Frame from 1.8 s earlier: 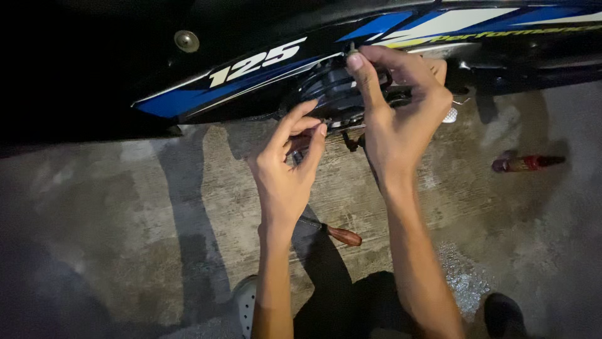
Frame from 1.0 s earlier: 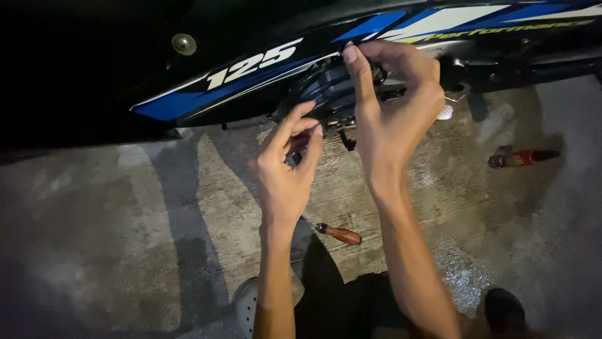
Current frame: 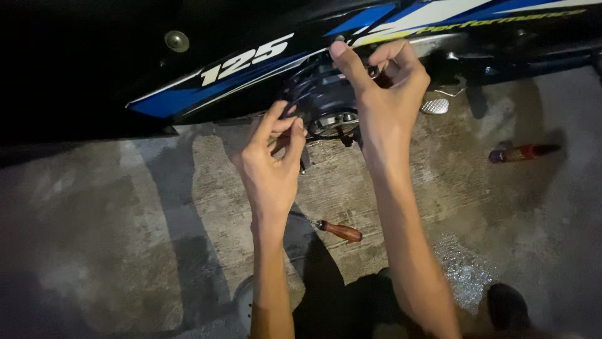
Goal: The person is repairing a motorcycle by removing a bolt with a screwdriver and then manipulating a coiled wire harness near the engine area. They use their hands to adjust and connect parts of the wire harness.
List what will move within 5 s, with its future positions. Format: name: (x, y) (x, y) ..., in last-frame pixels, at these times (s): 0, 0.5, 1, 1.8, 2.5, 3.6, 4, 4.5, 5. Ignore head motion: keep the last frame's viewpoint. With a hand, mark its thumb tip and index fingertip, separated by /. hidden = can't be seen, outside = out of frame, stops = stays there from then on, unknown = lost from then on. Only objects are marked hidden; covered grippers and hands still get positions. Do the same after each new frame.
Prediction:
black wire engine guard: (325, 98) (327, 98) (327, 95) (325, 94) (324, 93) (314, 91) (318, 89) (315, 86) (326, 85)
small metal screw: (340, 39) (340, 38) (341, 36) (339, 36) (339, 37) (349, 30) (354, 26) (355, 34) (355, 34)
small metal fastener: hidden hidden hidden hidden hidden (291, 122) (313, 77) (312, 88) (306, 106)
left hand: (299, 125)/(285, 100) (301, 125)/(289, 99) (300, 125)/(286, 99) (301, 123)/(288, 96) (301, 126)/(288, 100) (289, 126)/(276, 115) (303, 85)/(298, 76) (311, 94)/(306, 85) (304, 112)/(304, 101)
right hand: (342, 52)/(368, 71) (341, 50)/(376, 74) (347, 44)/(370, 67) (344, 41)/(369, 68) (342, 41)/(367, 65) (348, 37)/(374, 59) (353, 34)/(379, 63) (360, 51)/(381, 48) (375, 76)/(385, 72)

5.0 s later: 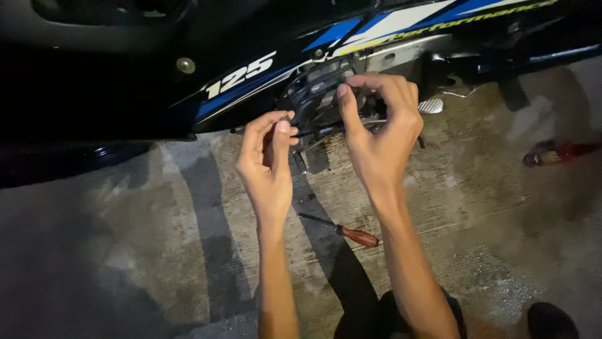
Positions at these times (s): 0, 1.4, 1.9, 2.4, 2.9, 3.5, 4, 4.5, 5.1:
red-handled screwdriver: (343, 231) (343, 231) (343, 231) (325, 223) (345, 231) (322, 290) (311, 259) (330, 223) (368, 148)
black wire engine guard: (318, 96) (328, 87) (351, 100) stops
left hand: (284, 124)/(285, 113) (330, 73)/(317, 42) (310, 98)/(298, 87) (276, 152)/(277, 169) (261, 146)/(268, 163) (216, 123)/(230, 135) (242, 141)/(253, 141) (272, 110)/(281, 119) (322, 94)/(321, 86)
right hand: (344, 86)/(353, 82) (355, 63)/(355, 61) (326, 136)/(322, 131) (315, 201)/(313, 206) (337, 219)/(340, 215) (318, 269)/(316, 255) (316, 275)/(319, 259) (310, 215)/(301, 198) (355, 143)/(360, 132)

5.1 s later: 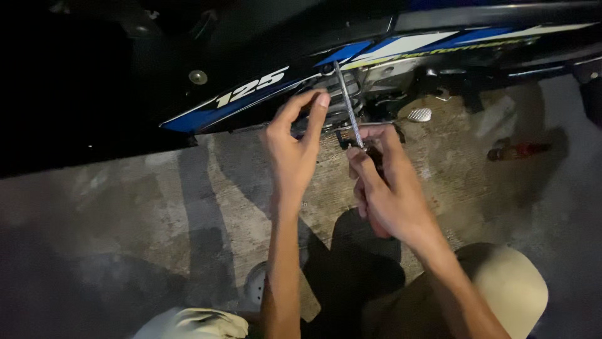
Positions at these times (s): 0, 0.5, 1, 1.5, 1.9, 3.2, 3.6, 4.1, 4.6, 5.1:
red-handled screwdriver: (361, 153) (352, 158) (348, 168) (353, 167) (350, 170) (352, 173) (349, 176) (345, 179) (374, 200) (377, 231)
left hand: (321, 102)/(318, 93) (331, 99)/(323, 91) (327, 90)/(329, 88) (333, 90)/(338, 91) (328, 86)/(339, 89) (341, 104)/(323, 81) (339, 106)/(320, 82) (331, 108)/(313, 83) (304, 100)/(301, 91) (330, 190)/(330, 190)
right hand: (351, 149)/(354, 138) (341, 157)/(346, 147) (365, 160)/(339, 140) (360, 162)/(349, 171) (356, 171)/(345, 169) (340, 180)/(355, 170) (334, 186)/(352, 172) (330, 190)/(349, 174) (365, 218)/(373, 191) (380, 240)/(370, 227)

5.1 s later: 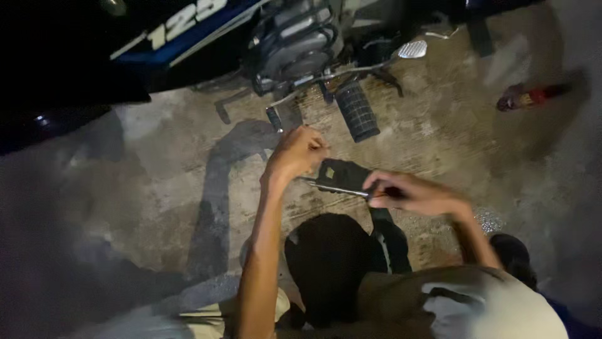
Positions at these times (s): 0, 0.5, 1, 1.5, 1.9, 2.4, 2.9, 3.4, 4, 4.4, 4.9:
red-handled screwdriver: (371, 195) (348, 187) (340, 185) stops
black wire engine guard: (296, 45) (296, 45) (296, 45) (296, 45) (296, 45) (286, 58) (295, 59) (295, 51) (299, 51) (302, 52) (304, 54)
small metal screw: hidden hidden (282, 170) (278, 126) (270, 28) (273, 21) (281, 16) (271, 15) (270, 15) hidden hidden
left hand: (323, 154)/(322, 155) (287, 159)/(284, 154) (292, 182)/(292, 178) (327, 177)/(328, 176) (270, 44)/(266, 28) (268, 34)/(270, 26) (277, 30)/(283, 23) (267, 32)/(267, 29) (268, 28)/(272, 26) (275, 19)/(282, 24) (282, 26)/(283, 20)
right hand: (374, 204)/(365, 192) (346, 194)/(353, 184) (342, 189)/(346, 180) (333, 211)/(333, 208) (345, 63)/(342, 56) (311, 30)/(310, 37) (317, 27)/(303, 36) (318, 27)/(301, 37) (319, 24)/(302, 29) stops

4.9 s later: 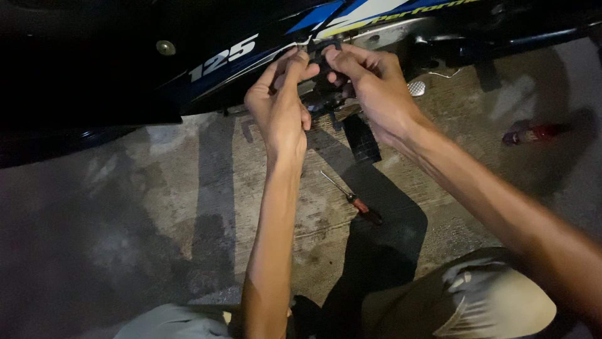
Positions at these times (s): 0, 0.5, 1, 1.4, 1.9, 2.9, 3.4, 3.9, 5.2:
black wire engine guard: (321, 82) (319, 86) (316, 102) (310, 107) (307, 131) (310, 140) (308, 139) (308, 138) (309, 143)
small metal screw: hidden hidden (286, 66) (277, 68) (275, 71) (277, 96) (282, 95) (292, 95) (297, 100)
left hand: (301, 58)/(302, 53) (301, 54)/(304, 52) (283, 75)/(279, 70) (272, 80)/(270, 69) (269, 83)/(267, 71) (273, 101)/(274, 95) (280, 106)/(270, 82) (287, 107)/(285, 95) (297, 111)/(293, 95)
right hand: (335, 57)/(319, 58) (330, 58)/(326, 75) (335, 59)/(337, 63) (341, 68)/(331, 73) (331, 100)/(329, 97) (334, 114)/(336, 124) stops

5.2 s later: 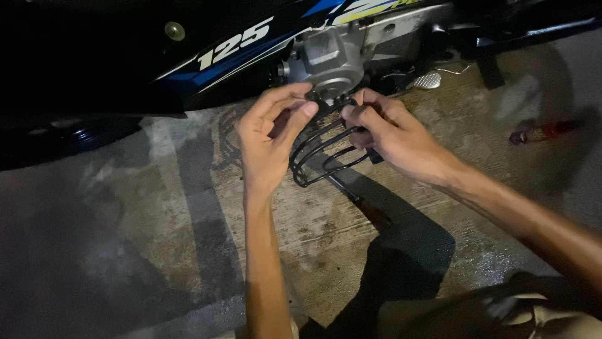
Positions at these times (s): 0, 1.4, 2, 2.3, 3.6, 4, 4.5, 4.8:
black wire engine guard: (325, 144) (327, 129) (336, 106) (336, 100) (360, 195) (358, 198) (325, 195) (325, 188)
left hand: (312, 109)/(307, 90) (321, 84)/(297, 68) (329, 47)/(321, 45) (326, 39)/(319, 38) (248, 140)/(249, 137) (253, 158)/(255, 161) (200, 130)/(191, 123) (203, 129)/(198, 132)
right hand: (351, 112)/(350, 123) (356, 85)/(347, 94) (363, 40)/(359, 47) (359, 32)/(348, 43) (344, 168)/(349, 164) (336, 178)/(348, 183) (312, 172)/(314, 172) (318, 164)/(323, 161)

